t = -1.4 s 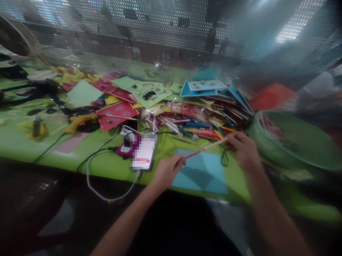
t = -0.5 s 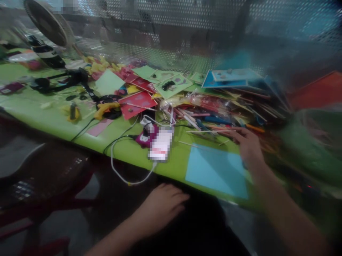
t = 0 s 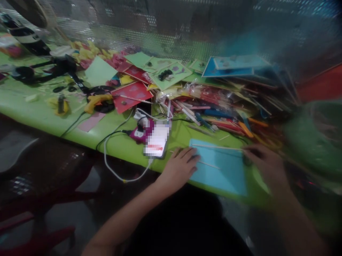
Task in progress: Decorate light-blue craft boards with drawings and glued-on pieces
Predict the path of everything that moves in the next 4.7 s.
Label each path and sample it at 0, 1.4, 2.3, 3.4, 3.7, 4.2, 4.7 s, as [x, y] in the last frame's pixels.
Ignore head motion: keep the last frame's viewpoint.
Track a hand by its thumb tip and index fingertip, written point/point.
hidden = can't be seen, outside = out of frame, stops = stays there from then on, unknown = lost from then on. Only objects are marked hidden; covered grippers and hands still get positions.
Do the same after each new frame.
long thin wooden stick: [199, 161] [192, 132] [192, 132] [192, 132] [192, 132] [192, 132] [194, 130]
left hand: [196, 167]/[200, 158] [196, 156]/[199, 146] [195, 155]/[198, 145] [195, 155]/[199, 144] [195, 155]/[199, 144] [180, 133]/[184, 128] [180, 129]/[183, 130]
right hand: [242, 150]/[242, 149] [235, 152]/[231, 152] [244, 154]/[237, 153] [244, 150]/[239, 151] [245, 151]/[241, 152] [240, 153]/[237, 153] [241, 154]/[235, 153]

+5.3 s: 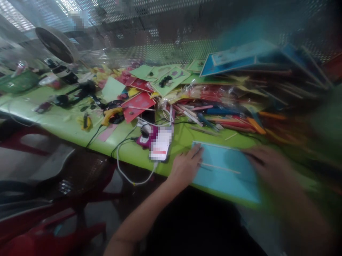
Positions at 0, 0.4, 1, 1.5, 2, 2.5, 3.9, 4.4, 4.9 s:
long thin wooden stick: [215, 167] [216, 166] [217, 165] [217, 166] [217, 166] [212, 168] [262, 192] [257, 187] [254, 188]
left hand: [199, 159]/[203, 149] [201, 160]/[202, 146] [202, 159]/[202, 145] [202, 160]/[202, 146] [201, 160]/[202, 146] [199, 160]/[205, 152] [239, 173]/[264, 166] [240, 171]/[247, 159] [241, 174]/[248, 160]
right hand: [247, 155]/[240, 151] [248, 153]/[241, 152] [248, 153]/[241, 151] [248, 151]/[241, 150] [247, 150]/[243, 149] [261, 148]/[254, 146] [270, 212]/[267, 213] [263, 201]/[259, 200] [258, 198]/[253, 191]

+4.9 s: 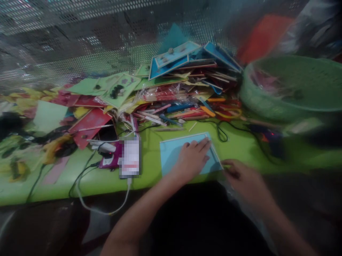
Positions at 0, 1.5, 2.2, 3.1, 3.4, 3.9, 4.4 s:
short thin pencil-like stick: hidden hidden hidden [217, 119] [222, 125] [220, 127] [219, 128]
right hand: [224, 170]/[220, 165] [229, 170]/[221, 164] [208, 121]/[203, 119] [214, 122]/[209, 119] [222, 127]/[218, 125] [216, 126]/[213, 128] [215, 126]/[212, 128]

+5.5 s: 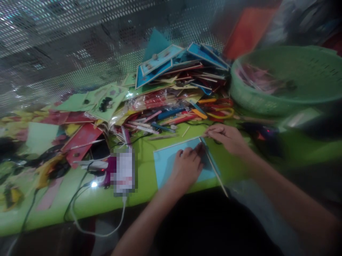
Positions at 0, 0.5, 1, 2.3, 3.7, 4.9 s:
short thin pencil-like stick: [213, 132] [214, 133] [213, 133] [219, 148] [236, 173] [215, 136]
left hand: [202, 163]/[199, 157] [201, 163]/[200, 153] [201, 163]/[199, 156] [201, 164]/[202, 148] [209, 168]/[203, 148] [206, 171]/[204, 151]
right hand: [209, 132]/[206, 133] [210, 133]/[207, 135] [208, 133]/[205, 134] [217, 147]/[213, 151] [240, 170]/[235, 176] [213, 137]/[212, 136]

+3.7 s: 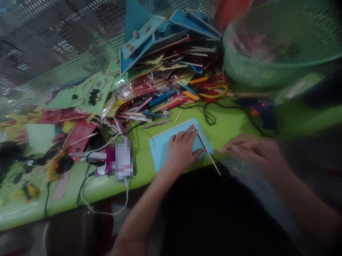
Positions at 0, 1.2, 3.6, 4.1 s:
short thin pencil-like stick: [227, 149] [206, 116] hidden hidden
right hand: [231, 146]/[226, 152] [204, 117]/[204, 117] unknown

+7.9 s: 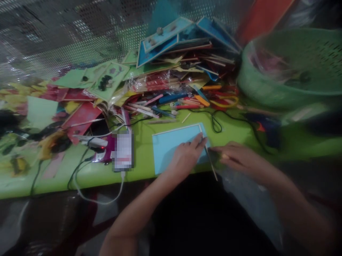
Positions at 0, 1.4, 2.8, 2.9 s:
orange craft knife: [223, 154] [228, 141] [214, 121] [214, 122]
right hand: [220, 161]/[213, 157] [231, 129]/[225, 135] [211, 121]/[213, 122] [212, 122]/[213, 123]

